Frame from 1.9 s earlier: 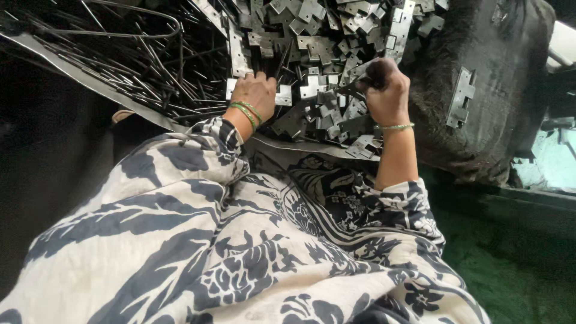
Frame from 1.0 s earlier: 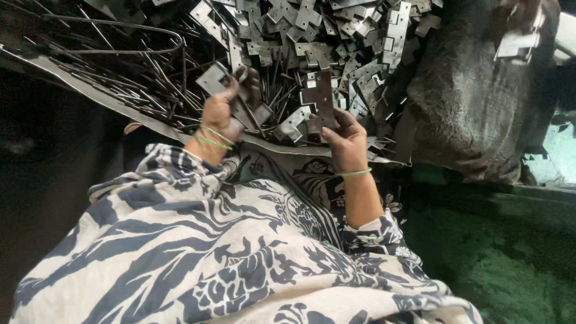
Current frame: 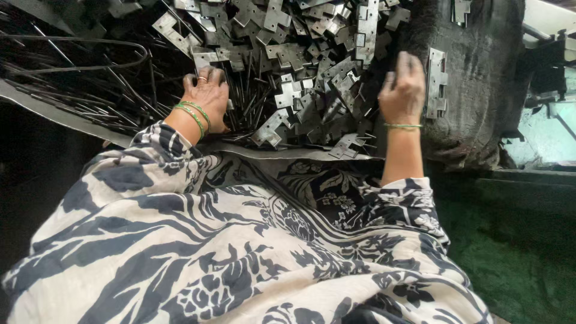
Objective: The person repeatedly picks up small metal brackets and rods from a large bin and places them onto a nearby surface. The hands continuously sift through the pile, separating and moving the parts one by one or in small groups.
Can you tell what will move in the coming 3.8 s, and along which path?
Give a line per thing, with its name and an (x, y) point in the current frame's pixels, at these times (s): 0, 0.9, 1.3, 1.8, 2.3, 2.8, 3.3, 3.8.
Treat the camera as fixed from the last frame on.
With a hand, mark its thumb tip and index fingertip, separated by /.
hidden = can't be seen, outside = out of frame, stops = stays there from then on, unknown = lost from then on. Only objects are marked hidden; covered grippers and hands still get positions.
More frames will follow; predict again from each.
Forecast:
notched steel hinge leaf: hidden (327, 114) (317, 98) (321, 98) (427, 61) (440, 72) (440, 72) hidden
notched steel hinge leaf: hidden hidden (215, 106) (312, 98) (420, 61) (433, 72) (433, 72) hidden
notched steel hinge leaf: hidden hidden hidden hidden hidden (312, 101) (349, 108) (363, 122)
notched steel hinge leaf: hidden hidden hidden hidden hidden hidden (212, 57) (359, 122)
left hand: (221, 114)/(220, 87) (252, 127)/(257, 108) (237, 90)/(243, 81) (273, 124)/(266, 95) (221, 110)/(222, 100) (227, 101)/(227, 102) (227, 50)/(228, 27) (257, 101)/(260, 85)
right hand: (393, 72)/(405, 51) (350, 99)/(359, 86) (328, 114)/(335, 94) (328, 120)/(326, 100) (415, 76)/(431, 53) (301, 111)/(318, 99) (359, 94)/(362, 88) (369, 103)/(364, 101)

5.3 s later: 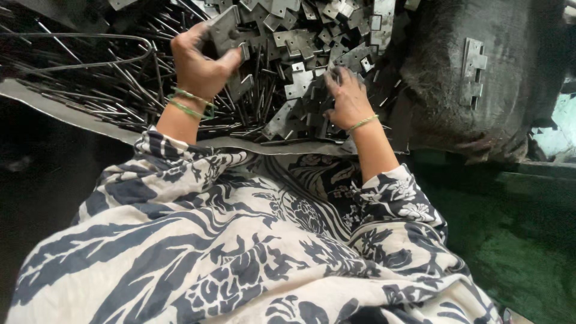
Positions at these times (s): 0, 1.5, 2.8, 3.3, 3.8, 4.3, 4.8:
U-shaped bent metal rod: (85, 51) (85, 51) (238, 33) (338, 15) outside (305, 4) (359, 56)
notched steel hinge leaf: (231, 50) (293, 101) (475, 92) (475, 92) hidden hidden hidden
notched steel hinge leaf: (331, 88) (303, 101) (484, 92) (484, 92) hidden hidden hidden
left hand: (232, 45)/(217, 27) (305, 113)/(300, 95) (278, 114)/(278, 126) (212, 72)/(200, 45) (211, 77)/(198, 56) (209, 79)/(198, 62) (205, 80)/(191, 65)
right hand: (327, 113)/(328, 73) (310, 123)/(310, 92) (314, 98)/(281, 95) (333, 66)/(345, 27) (296, 10)/outside (347, 52)/(351, 23) (408, 106)/(410, 63)

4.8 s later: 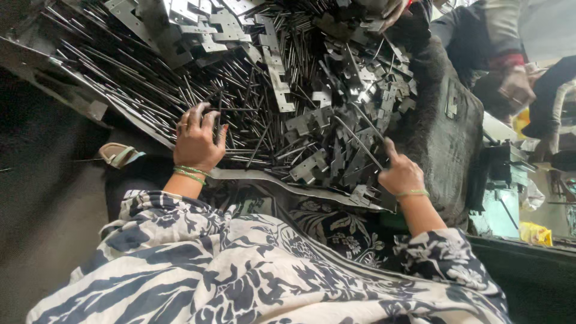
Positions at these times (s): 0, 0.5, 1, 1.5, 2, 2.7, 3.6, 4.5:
U-shaped bent metal rod: (356, 131) (384, 147) (267, 125) (268, 70) (214, 3) (260, 133) (246, 89) (73, 83)
heap of large hinge leaves: (198, 27) (198, 27) (198, 27) (198, 27) outside (199, 54) (201, 58) (176, 38)
left hand: (224, 126)/(215, 112) (221, 129)/(213, 116) (215, 127)/(206, 113) (201, 108)/(197, 95) (221, 109)/(208, 88) (237, 142)/(213, 87) (234, 138)/(210, 90) (235, 136)/(216, 97)
right hand: (386, 173)/(389, 139) (374, 184)/(390, 156) (276, 166)/(290, 136) (278, 115)/(293, 82) (227, 47)/(242, 24) (292, 176)/(292, 142) (268, 122)/(274, 89) (129, 102)/(127, 35)

